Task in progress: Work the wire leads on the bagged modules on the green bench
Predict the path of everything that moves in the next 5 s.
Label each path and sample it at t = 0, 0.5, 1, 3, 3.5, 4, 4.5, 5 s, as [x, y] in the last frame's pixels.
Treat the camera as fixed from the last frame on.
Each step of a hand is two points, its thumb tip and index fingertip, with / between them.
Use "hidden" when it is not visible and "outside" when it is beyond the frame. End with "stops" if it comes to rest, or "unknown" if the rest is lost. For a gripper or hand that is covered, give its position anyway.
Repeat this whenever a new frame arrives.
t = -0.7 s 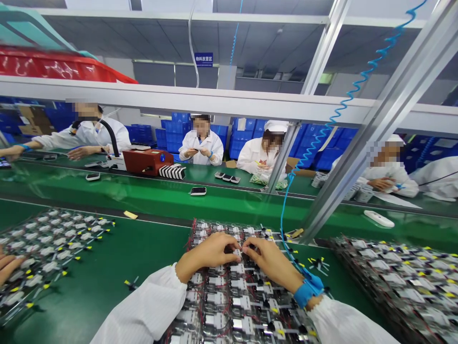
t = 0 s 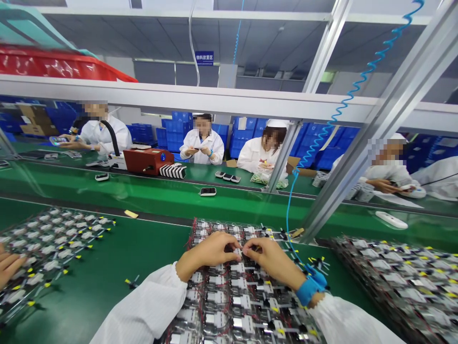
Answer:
small flex lead with yellow tab: [132, 284] [132, 284] [132, 284] [138, 298] [148, 328] [244, 285] [279, 253] [256, 241]
left hand: [242, 261]/[240, 253] [242, 261]/[240, 253] [242, 261]/[241, 253] [138, 299]/[142, 294] [162, 330]/[164, 301] [251, 299]/[236, 268] [228, 246]/[241, 251] [230, 246]/[239, 248]

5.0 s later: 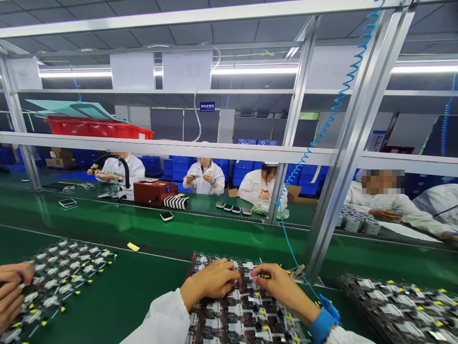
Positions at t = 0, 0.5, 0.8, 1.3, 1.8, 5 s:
small flex lead with yellow tab: [254, 277] [248, 277] [242, 273] [237, 275] [237, 275] hidden
left hand: [230, 284]/[239, 286] [228, 283]/[237, 287] [231, 285]/[236, 281] [235, 287]/[236, 276] [236, 288]/[236, 277] [207, 304]/[221, 306]
right hand: [255, 278]/[252, 279] [251, 277]/[247, 279] [248, 274]/[244, 276] [243, 276]/[239, 279] [242, 275]/[238, 280] [266, 292]/[264, 290]

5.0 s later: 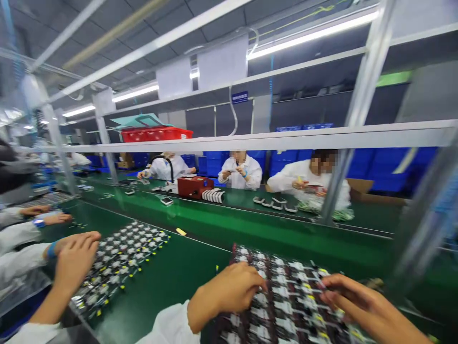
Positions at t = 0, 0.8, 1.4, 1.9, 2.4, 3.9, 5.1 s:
small flex lead with yellow tab: [321, 286] [308, 269] [301, 264] [293, 262] [285, 259] [283, 262] hidden
left hand: [254, 289]/[268, 295] [269, 264]/[287, 272] [270, 264]/[287, 271] [272, 265]/[287, 270] [279, 266]/[281, 258] [283, 271]/[283, 265] [216, 277]/[216, 273]
right hand: [325, 294]/[321, 293] [310, 269]/[305, 272] [304, 265]/[301, 270] [298, 265]/[293, 266] [294, 263]/[287, 263] [287, 263]/[284, 268] [334, 283]/[329, 286]

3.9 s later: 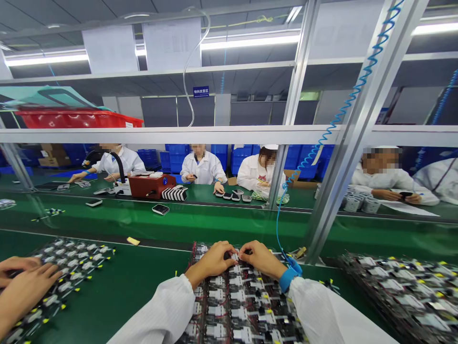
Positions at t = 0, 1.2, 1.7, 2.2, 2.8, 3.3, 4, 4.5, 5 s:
small flex lead with yellow tab: hidden [174, 283] [202, 276] [241, 268] [258, 249] [238, 249] [239, 248] [235, 248] [236, 248]
left hand: [237, 263]/[237, 256] [171, 290]/[172, 284] [208, 294]/[209, 278] [232, 271]/[233, 256] [227, 251]/[238, 253] [232, 254]/[237, 250] [230, 255]/[237, 254] [234, 253]/[236, 242] [235, 253]/[237, 242]
right hand: [240, 255]/[238, 259] [274, 264]/[272, 266] unknown

